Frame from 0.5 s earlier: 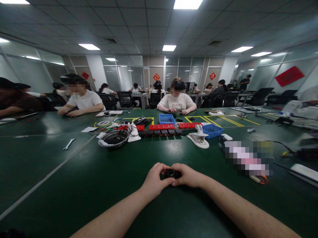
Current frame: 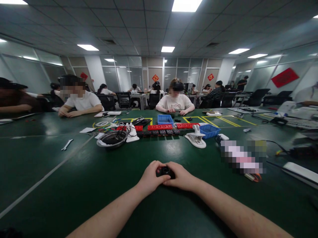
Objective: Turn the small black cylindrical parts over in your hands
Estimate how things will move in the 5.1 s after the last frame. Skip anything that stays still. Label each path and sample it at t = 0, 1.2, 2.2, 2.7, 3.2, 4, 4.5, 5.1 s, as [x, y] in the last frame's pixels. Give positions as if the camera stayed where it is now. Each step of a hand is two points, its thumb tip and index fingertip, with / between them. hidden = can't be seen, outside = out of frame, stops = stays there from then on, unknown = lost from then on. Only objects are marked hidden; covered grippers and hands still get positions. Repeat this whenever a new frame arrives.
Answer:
left hand: [168, 177]/[166, 170] [168, 176]/[164, 170] [169, 183]/[167, 175] [169, 183]/[168, 175] [169, 184]/[167, 174] [168, 182]/[167, 172] [169, 182]/[168, 173] [169, 178]/[164, 170]
right hand: [165, 183]/[163, 171] [164, 179]/[169, 173] [205, 140]/[218, 128] [179, 165]/[173, 158] [172, 187]/[167, 179] [168, 189]/[167, 179] [170, 184]/[166, 180] [164, 183]/[167, 176]

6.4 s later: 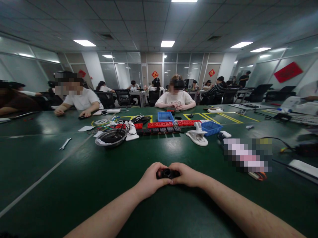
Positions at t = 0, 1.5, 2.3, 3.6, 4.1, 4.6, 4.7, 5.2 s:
right hand: [171, 184]/[169, 177] [171, 186]/[168, 178] [165, 180]/[168, 172] [167, 183]/[170, 175] [170, 185]/[167, 176] [171, 182]/[166, 177] [171, 182]/[165, 176] [165, 179]/[169, 172]

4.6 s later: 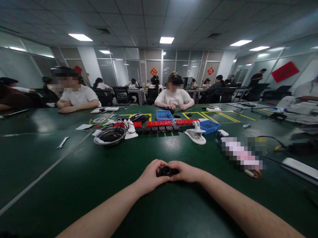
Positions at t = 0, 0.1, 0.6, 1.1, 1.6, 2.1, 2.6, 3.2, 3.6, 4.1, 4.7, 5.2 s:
right hand: [170, 181]/[165, 176] [170, 181]/[164, 175] [164, 177]/[168, 171] [169, 181]/[165, 175] [169, 180]/[165, 175] [164, 180]/[168, 173] [169, 183]/[167, 175] [169, 183]/[166, 176] [168, 185]/[169, 174] [162, 182]/[166, 170] [169, 182]/[167, 176] [169, 183]/[170, 175]

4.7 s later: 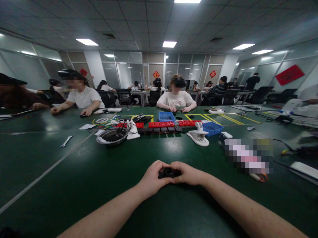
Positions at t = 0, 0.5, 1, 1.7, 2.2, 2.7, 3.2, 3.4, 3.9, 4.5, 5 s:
right hand: [171, 183]/[169, 177] [171, 184]/[172, 176] [164, 183]/[169, 171] [171, 182]/[167, 177] [169, 185]/[172, 175] [169, 186]/[169, 172] [171, 181]/[170, 176] [171, 180]/[170, 175] [170, 181]/[172, 173] [171, 183]/[166, 169] [171, 181]/[168, 174]

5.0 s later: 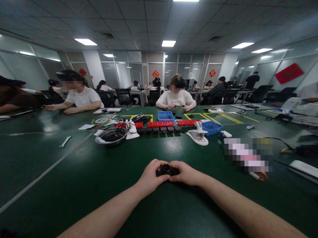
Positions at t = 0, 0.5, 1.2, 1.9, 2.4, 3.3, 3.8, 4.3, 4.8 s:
left hand: [169, 177]/[169, 165] [169, 176]/[167, 166] [169, 178]/[171, 167] [171, 179]/[170, 169] [169, 175]/[169, 167] [171, 178]/[171, 168] [171, 174]/[166, 167] [170, 179]/[170, 168] [171, 181]/[167, 174]
right hand: [170, 180]/[167, 174] [168, 181]/[170, 173] [172, 181]/[166, 173] [171, 183]/[170, 175] [166, 183]/[166, 168] [171, 182]/[169, 175] [166, 176]/[169, 170] [172, 188]/[170, 176] [168, 180]/[164, 169]

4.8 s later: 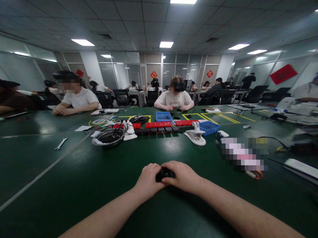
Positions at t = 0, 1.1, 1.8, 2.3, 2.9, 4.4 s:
black cylindrical housing: [162, 175] [160, 174] [161, 174] [146, 170] [58, 183] hidden
small black cylindrical ring: [166, 173] [198, 177] [183, 184] stops
left hand: [168, 182]/[164, 175] [167, 179]/[165, 169] [168, 180]/[165, 171] [151, 179]/[148, 169] [62, 188]/[59, 183] [183, 201]/[175, 172]
right hand: [165, 181]/[162, 170] [198, 187]/[191, 172] [184, 196]/[178, 173] [188, 189]/[183, 169] [190, 180]/[185, 166] [190, 183]/[185, 170]

